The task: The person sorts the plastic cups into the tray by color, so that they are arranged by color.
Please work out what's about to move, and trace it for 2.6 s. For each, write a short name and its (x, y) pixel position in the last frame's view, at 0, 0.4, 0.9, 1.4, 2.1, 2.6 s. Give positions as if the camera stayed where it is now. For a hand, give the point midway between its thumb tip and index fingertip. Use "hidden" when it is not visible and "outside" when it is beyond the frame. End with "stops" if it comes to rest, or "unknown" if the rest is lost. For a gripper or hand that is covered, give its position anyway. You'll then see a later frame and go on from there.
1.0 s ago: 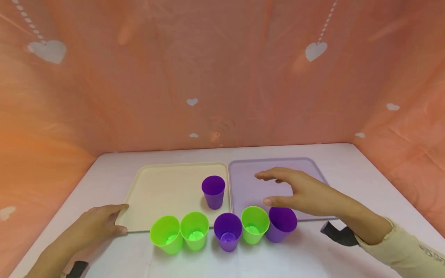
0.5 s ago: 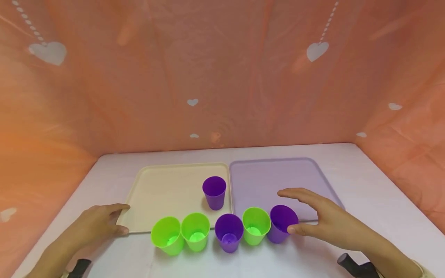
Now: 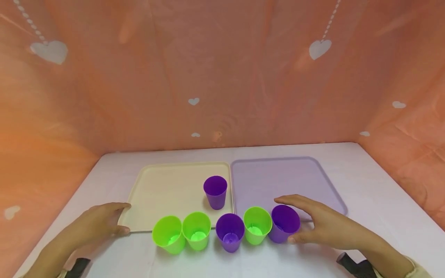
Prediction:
purple plastic cup: (284, 223) (284, 224) (285, 223) (286, 221) (297, 210) (284, 190)
right hand: (279, 219) (278, 220) (279, 221) (281, 218) (292, 206) (277, 188)

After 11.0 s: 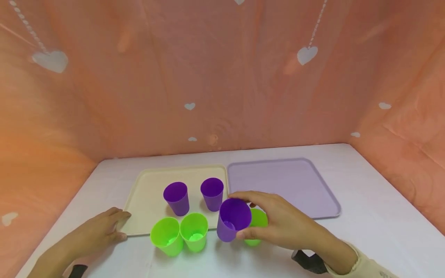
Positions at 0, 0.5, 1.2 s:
purple plastic cup: (234, 219) (216, 207) (176, 198)
right hand: (229, 217) (211, 206) (170, 194)

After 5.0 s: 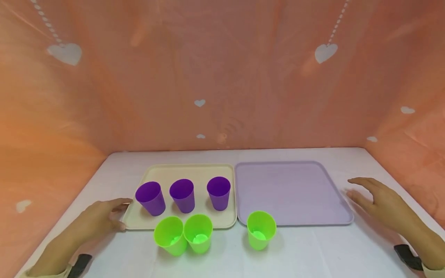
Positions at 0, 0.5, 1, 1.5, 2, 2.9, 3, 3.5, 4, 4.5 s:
green plastic cup: (170, 236) (170, 236) (170, 236) (170, 236) (171, 233) (152, 224) (148, 220) (131, 205) (145, 203) (200, 199)
left hand: (127, 214) (126, 215) (130, 201) (166, 227) (169, 232) (147, 220) (144, 217) (124, 202) (143, 200) (201, 201)
right hand: (345, 188) (338, 202) (339, 207) stops

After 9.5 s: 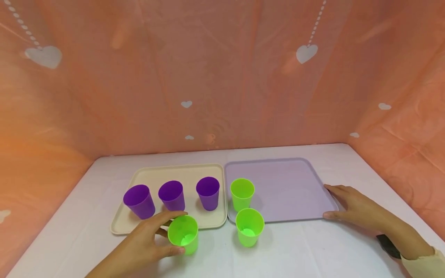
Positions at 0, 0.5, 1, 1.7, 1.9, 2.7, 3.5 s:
green plastic cup: (184, 235) (175, 226) (156, 217) (151, 216) (161, 213) (214, 194) (267, 172)
left hand: (183, 231) (174, 226) (153, 218) (151, 216) (162, 213) (217, 192) (266, 172)

